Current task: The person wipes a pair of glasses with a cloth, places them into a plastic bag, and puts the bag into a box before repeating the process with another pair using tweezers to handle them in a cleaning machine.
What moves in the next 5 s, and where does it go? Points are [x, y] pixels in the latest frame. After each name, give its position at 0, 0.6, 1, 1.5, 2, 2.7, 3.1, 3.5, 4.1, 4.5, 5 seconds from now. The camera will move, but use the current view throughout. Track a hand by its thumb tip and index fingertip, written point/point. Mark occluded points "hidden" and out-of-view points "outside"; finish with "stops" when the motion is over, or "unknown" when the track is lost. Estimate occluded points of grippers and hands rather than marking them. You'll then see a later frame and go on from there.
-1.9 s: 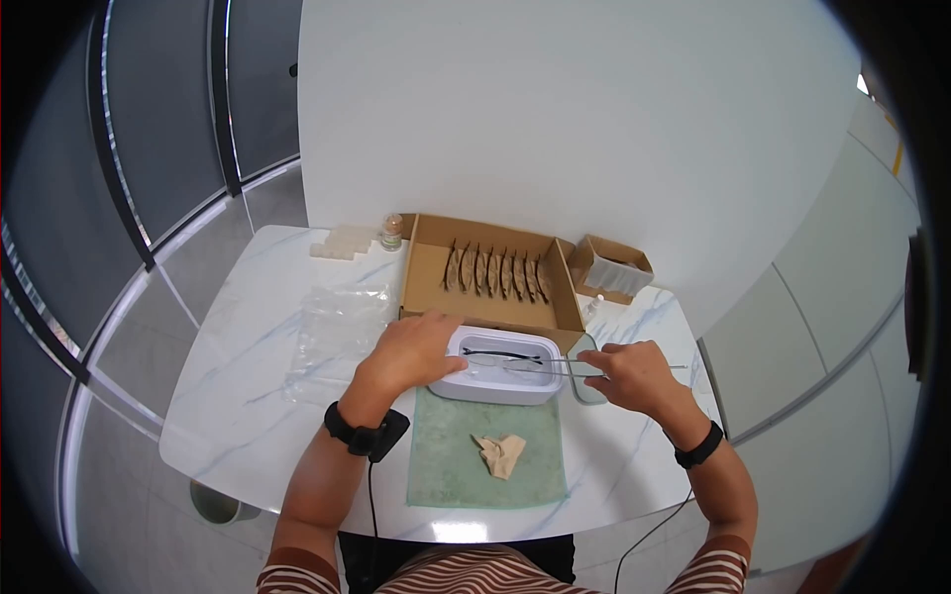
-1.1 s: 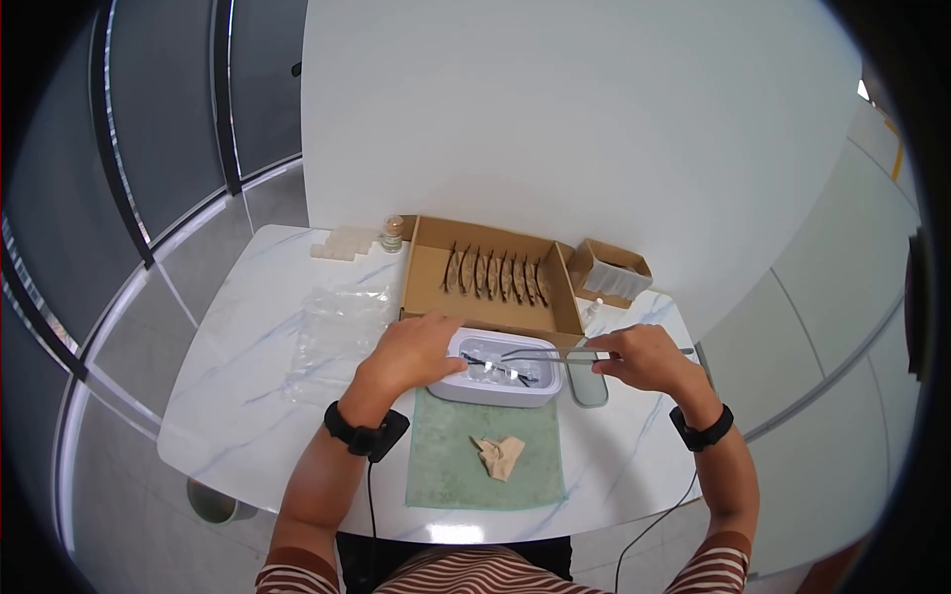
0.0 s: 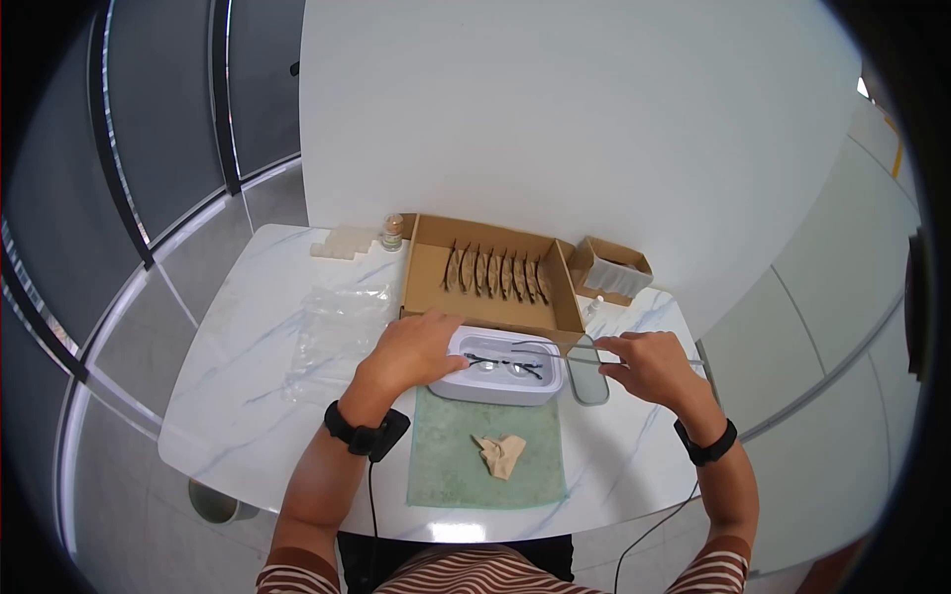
black-armed eyeglasses: [504, 365] [504, 364] [503, 357] [501, 361] [501, 361] [501, 361] [501, 372] [501, 373] [501, 369] [521, 316] [535, 264]
long metal tweezers: [602, 353] [598, 368] [588, 357] [599, 354] [597, 372] [589, 344] [583, 349] [572, 344] [578, 359] [593, 361] [580, 332]
right hand: [607, 371]/[601, 347] [603, 383]/[597, 362] [594, 370]/[588, 349] [605, 370]/[598, 348] [610, 389]/[600, 365] [608, 356]/[599, 340] [606, 357]/[592, 340] [593, 351]/[580, 335] [596, 367]/[584, 357] [607, 381]/[601, 361] [588, 360]/[581, 338]

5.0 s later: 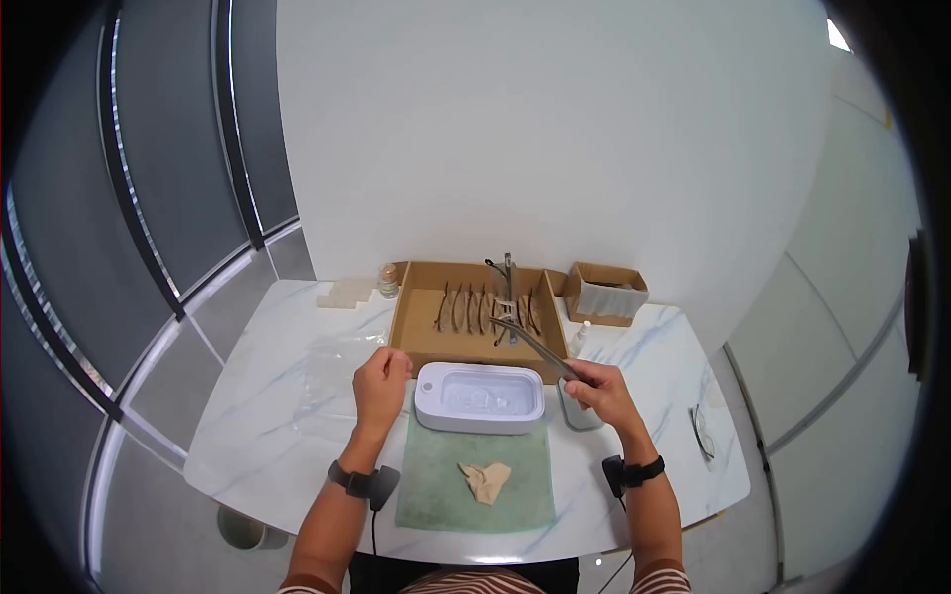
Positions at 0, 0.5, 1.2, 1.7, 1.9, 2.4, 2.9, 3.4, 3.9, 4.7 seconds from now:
black-armed eyeglasses: [505, 298] [507, 292] [504, 300] [504, 300] [503, 300] [501, 303] [499, 306] [488, 361] [476, 446] [472, 458]
long metal tweezers: [554, 359] [563, 346] [558, 349] [557, 348] [557, 348] [556, 349] [556, 352] [556, 394] [562, 440] [622, 416]
left hand: [399, 353]/[405, 365] [413, 380]/[412, 378] [410, 387]/[413, 379] stops
right hand: [563, 386]/[558, 365] [576, 375]/[569, 353] [575, 375]/[569, 355] [575, 376]/[568, 356] [575, 376]/[568, 357] [573, 376]/[566, 355] [572, 378]/[565, 357] [581, 410]/[574, 387] [581, 449]/[568, 432] [624, 440]/[634, 423]

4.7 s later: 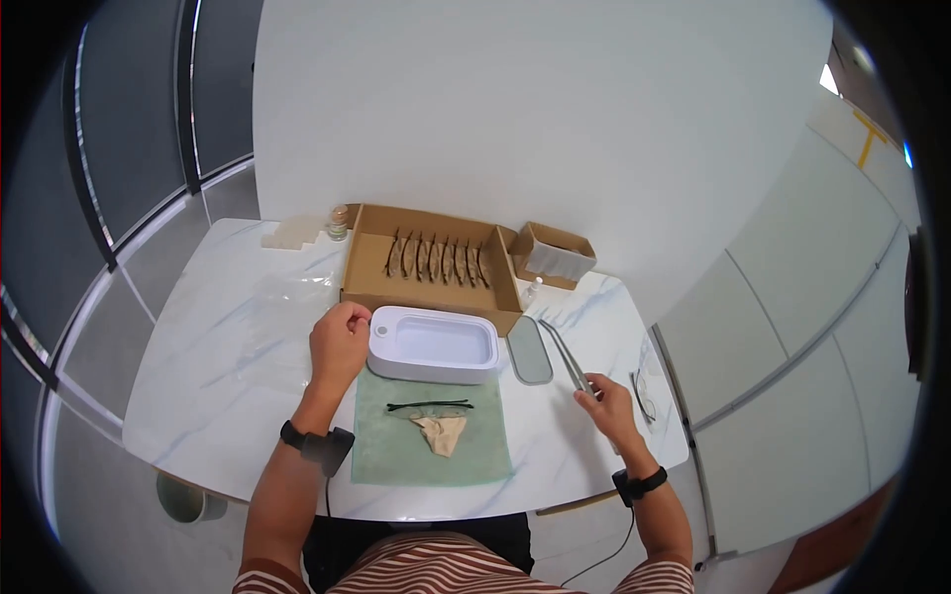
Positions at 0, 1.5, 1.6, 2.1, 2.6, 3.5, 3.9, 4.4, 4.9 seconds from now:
black-armed eyeglasses: [429, 407] [442, 411] [446, 413] [451, 442] [431, 418] [439, 414] [428, 423] [437, 415] [425, 423]
long metal tweezers: [575, 371] [562, 389] stops
beige wiping cloth: [440, 434] [448, 435] [466, 437] [509, 435] [465, 401] [495, 401] [442, 417] [413, 429] [398, 459]
left hand: [361, 320]/[364, 317] [431, 401]/[441, 392] [442, 404]/[460, 401] [457, 414]/[457, 413] [420, 425]/[412, 418] [414, 424]/[408, 418] [421, 388]/[409, 392] [466, 389]/[453, 382] [447, 408]/[434, 402]
right hand: [576, 395]/[584, 380] [454, 449]/[462, 447] [479, 450]/[486, 447] [521, 449]/[520, 442] [473, 410]/[473, 397] [507, 413]/[506, 404] [465, 424]/[457, 415] [435, 445]/[424, 434] [431, 483]/[409, 476]

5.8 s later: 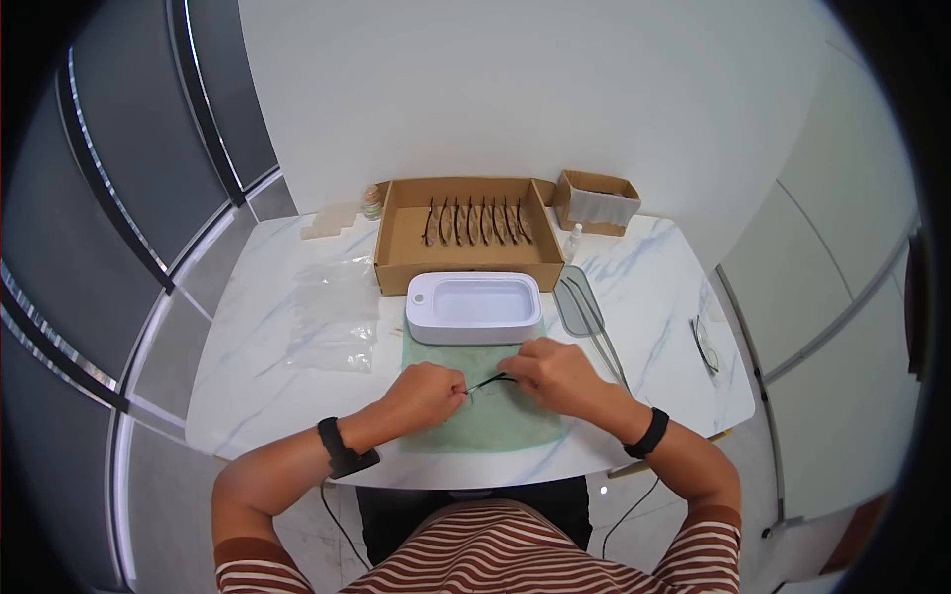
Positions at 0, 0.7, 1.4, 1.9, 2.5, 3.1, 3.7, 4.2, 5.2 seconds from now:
black-armed eyeglasses: [486, 383] [482, 388] [508, 369] [497, 357] [493, 360] [499, 387] [511, 360] [532, 353] [496, 371]
beige wiping cloth: hidden hidden [547, 368] [541, 364] [523, 383] [518, 366] [615, 314] [522, 373] [523, 362]
left hand: [461, 398]/[456, 394] [454, 409]/[455, 405] [470, 398]/[475, 390] [465, 387]/[473, 375] [466, 387]/[474, 376] [476, 399]/[482, 390] [484, 383]/[488, 367] [503, 380]/[501, 369] [458, 387]/[461, 381]
right hand: [521, 377]/[511, 368] [503, 376]/[505, 369] [548, 340]/[547, 346] [539, 371]/[542, 351] [533, 394]/[521, 378] [536, 380]/[521, 366] [620, 321]/[620, 304] [526, 362]/[510, 355] [543, 393]/[523, 371]

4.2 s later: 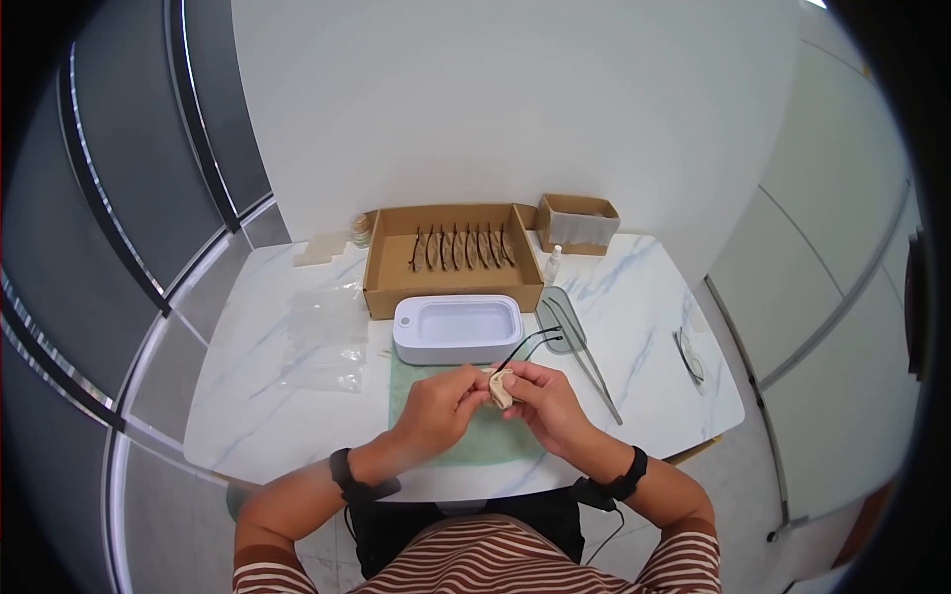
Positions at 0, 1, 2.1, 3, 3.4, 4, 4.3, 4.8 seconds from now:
black-armed eyeglasses: [510, 368] [478, 388] [478, 382] [462, 389] [471, 384] [492, 380] [496, 370] [470, 384]
beige wiping cloth: [501, 388] [504, 379] [457, 389] [511, 430] stops
left hand: [482, 395]/[480, 385] [443, 403]/[445, 398] [446, 409]/[440, 402] [428, 413]/[427, 406] [438, 405]/[447, 393] [488, 378]/[488, 370] [503, 371]/[503, 367] [453, 399]/[448, 392]
right hand: [504, 377]/[490, 372] [525, 408]/[504, 387] [486, 442]/[454, 416] [521, 432]/[509, 419] stops

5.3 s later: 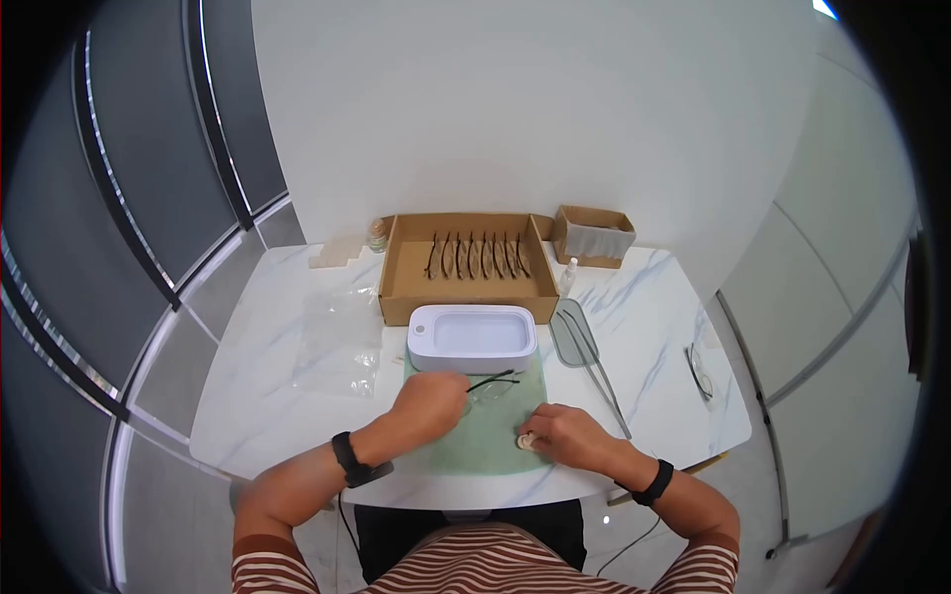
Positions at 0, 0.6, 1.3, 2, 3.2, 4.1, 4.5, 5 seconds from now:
black-armed eyeglasses: [484, 386] [492, 316] [478, 312] [450, 281] [428, 282] [419, 267] stops
beige wiping cloth: [528, 440] [515, 276] [481, 288] [450, 316] [484, 395] [495, 409] stops
left hand: [463, 398]/[458, 394] [490, 331]/[499, 320] [481, 320]/[486, 321] [449, 294]/[457, 288] [426, 293]/[427, 285] [421, 256]/[418, 255] [415, 263]/[411, 265] [417, 250]/[413, 251]
right hand: [537, 447]/[523, 431] [521, 287]/[522, 263] [497, 300]/[487, 279] [470, 335]/[450, 317] [494, 392]/[483, 386] [447, 252]/[440, 245] [444, 257]/[437, 249] [451, 255]/[445, 253]

